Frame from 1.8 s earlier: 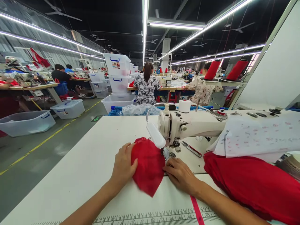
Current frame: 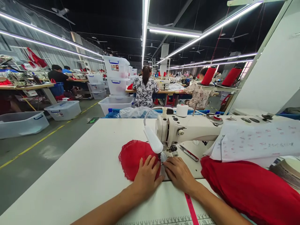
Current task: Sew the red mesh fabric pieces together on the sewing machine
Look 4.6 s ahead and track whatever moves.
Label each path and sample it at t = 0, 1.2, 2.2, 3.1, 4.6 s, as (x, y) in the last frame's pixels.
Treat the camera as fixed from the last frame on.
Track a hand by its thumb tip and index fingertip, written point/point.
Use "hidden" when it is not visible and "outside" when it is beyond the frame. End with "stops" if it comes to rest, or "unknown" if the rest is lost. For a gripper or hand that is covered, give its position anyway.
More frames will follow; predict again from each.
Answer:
red mesh fabric piece with lace edge: (138, 160) (140, 161) (139, 160) (136, 150) (131, 167)
left hand: (163, 176)/(161, 164) (148, 188)/(155, 180) (151, 194)/(160, 180) (156, 168)/(158, 159) (152, 169)/(150, 154)
right hand: (168, 167)/(162, 166) (163, 177)/(156, 177) (165, 176)/(160, 179) (169, 167)/(162, 166) (169, 168)/(163, 169)

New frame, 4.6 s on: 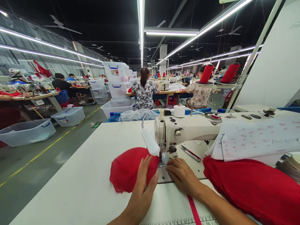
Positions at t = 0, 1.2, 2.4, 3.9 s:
red mesh fabric piece with lace edge: (133, 169) (138, 179) (135, 169) (152, 199)
left hand: (153, 171)/(150, 156) (162, 180)/(165, 174) (157, 167)/(159, 157) unknown
right hand: (170, 169)/(165, 171) (168, 179)/(171, 185) (167, 171)/(163, 170) outside/(167, 217)

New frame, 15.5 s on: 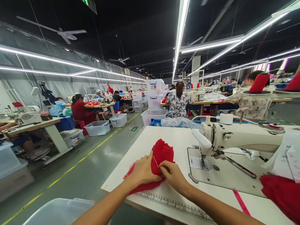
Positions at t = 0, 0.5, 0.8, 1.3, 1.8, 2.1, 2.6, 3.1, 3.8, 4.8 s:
bundle of red lace pieces: (152, 166) (152, 166) (153, 163) (159, 177) (153, 156) (148, 164) (153, 165) (157, 156) stops
thin white elastic band: (156, 162) (157, 159) (161, 157) (181, 153) (199, 179) (218, 176) (249, 171) stops
left hand: (160, 178)/(154, 154) (158, 174)/(155, 156) (153, 174)/(159, 154) (148, 187)/(163, 165) (147, 156)/(152, 150) (148, 157)/(153, 155) (155, 154)/(156, 152) (168, 163)/(175, 166) (162, 151)/(162, 143) (143, 140)/(143, 139)
right hand: (162, 170)/(159, 174) (162, 165)/(162, 167) (168, 160)/(170, 163) (175, 142)/(178, 147) (203, 170)/(204, 174) (243, 170)/(238, 169) (170, 173)/(169, 162) (164, 152)/(160, 143) (172, 150)/(170, 145) (171, 158)/(168, 155)

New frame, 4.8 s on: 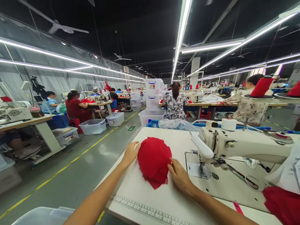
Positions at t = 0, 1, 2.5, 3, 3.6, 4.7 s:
bundle of red lace pieces: (154, 161) (159, 153) stops
single red lace piece: hidden hidden hidden (148, 140) outside (195, 199)
left hand: (140, 144)/(140, 142) (148, 160)/(156, 146) (166, 136)/(164, 135) (147, 119)/(147, 118) (193, 181)/(188, 181) (192, 159)/(195, 158)
right hand: (168, 165)/(165, 161) (192, 218)/(181, 202) (184, 202)/(181, 197) (183, 209)/(181, 199) (204, 198)/(194, 181) (219, 203)/(210, 202)

